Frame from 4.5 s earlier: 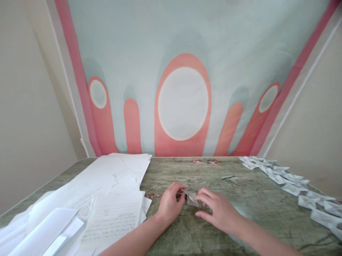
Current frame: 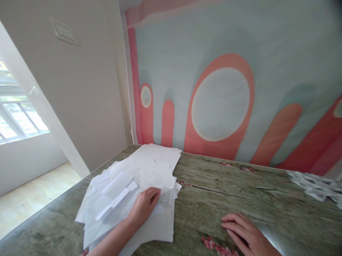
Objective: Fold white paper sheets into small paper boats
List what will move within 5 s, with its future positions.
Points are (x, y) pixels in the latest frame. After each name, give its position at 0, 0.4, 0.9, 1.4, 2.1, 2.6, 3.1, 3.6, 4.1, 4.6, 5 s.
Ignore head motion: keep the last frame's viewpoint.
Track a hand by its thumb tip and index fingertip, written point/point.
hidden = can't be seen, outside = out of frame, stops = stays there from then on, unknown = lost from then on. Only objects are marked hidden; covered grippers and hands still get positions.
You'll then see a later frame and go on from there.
small white sheet with handwriting: (161, 190) (164, 191) (206, 216) (222, 206) (225, 210) (225, 209) (225, 208) stops
left hand: (159, 194)/(163, 195) (158, 193)/(160, 192) (216, 241)/(216, 238) (208, 215)/(212, 217) (209, 204)/(214, 200) outside/(231, 221) (234, 255)/(230, 219) outside/(232, 220) unknown
right hand: (231, 234)/(223, 231) (230, 233)/(222, 230) (230, 242)/(223, 228) (244, 223)/(244, 229) (241, 210)/(239, 216) (241, 210)/(238, 216) (241, 210)/(238, 212) (232, 209)/(226, 206) stops

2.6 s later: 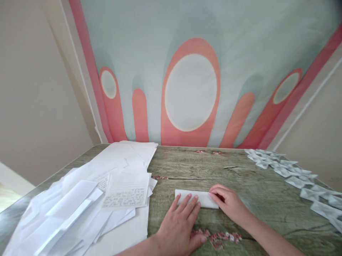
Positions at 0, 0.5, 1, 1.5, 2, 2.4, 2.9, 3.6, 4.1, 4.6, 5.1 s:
right hand: (211, 194)/(210, 199) (211, 194)/(209, 196) (204, 195)/(199, 193) (204, 192)/(199, 192) (204, 192)/(200, 193) (204, 194)/(200, 193) (204, 194)/(201, 194) (204, 195)/(200, 193) (204, 195)/(200, 194) (205, 194)/(200, 191) (215, 217)/(205, 206)

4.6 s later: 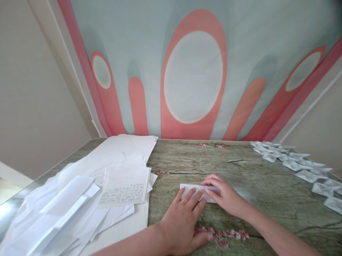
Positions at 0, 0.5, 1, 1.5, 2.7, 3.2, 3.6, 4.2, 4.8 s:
right hand: (208, 189)/(202, 186) (219, 213)/(207, 201) (216, 220)/(207, 203) (213, 217)/(206, 203) (219, 215)/(219, 206) (224, 213)/(212, 205) (220, 212)/(208, 203) (222, 211)/(208, 203) (234, 213)/(222, 209)

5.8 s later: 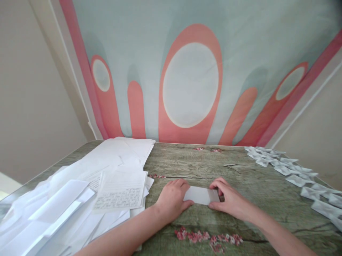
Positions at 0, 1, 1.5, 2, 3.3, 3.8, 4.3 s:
small white sheet with handwriting: (201, 196) (204, 199) (204, 202) (202, 202) (197, 187) (195, 186) (194, 186)
left hand: (192, 204)/(191, 191) (189, 196)/(194, 200) (188, 195)/(191, 199) (197, 213)/(203, 206) (190, 190)/(191, 188) (199, 208)/(204, 187) unknown
right hand: (213, 205)/(211, 193) (215, 187)/(210, 193) (211, 195)/(208, 197) (211, 195)/(207, 198) (208, 186)/(212, 195) (205, 185)/(209, 194) (205, 186)/(208, 188)

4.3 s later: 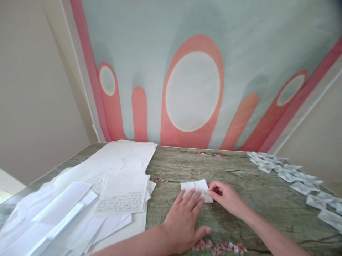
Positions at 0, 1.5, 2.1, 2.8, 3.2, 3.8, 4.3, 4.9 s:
right hand: (208, 191)/(211, 193) (203, 188)/(194, 185) (203, 188)/(196, 185) (206, 194)/(197, 188) (205, 192)/(197, 186) (205, 187)/(197, 182) (204, 185)/(196, 180) (206, 181)/(199, 177)

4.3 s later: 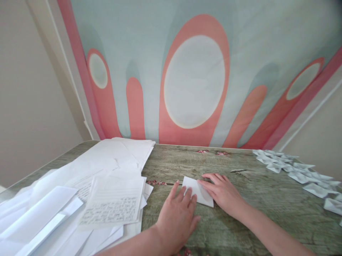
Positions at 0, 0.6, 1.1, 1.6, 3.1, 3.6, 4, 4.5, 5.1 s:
small white sheet with handwriting: (198, 192) (199, 190) (193, 182) (193, 183) stops
left hand: (203, 217)/(198, 198) (201, 215)/(199, 199) (196, 204)/(195, 190) (196, 204)/(194, 190) (192, 201)/(186, 188) (187, 200)/(183, 197) (193, 205)/(194, 196) stops
right hand: (207, 187)/(198, 181) (209, 183)/(201, 179) (199, 202)/(194, 195) (206, 202)/(197, 197) (205, 201)/(195, 194) (212, 196)/(203, 197) (212, 195)/(203, 194) (207, 198)/(203, 203) (207, 193)/(208, 200)

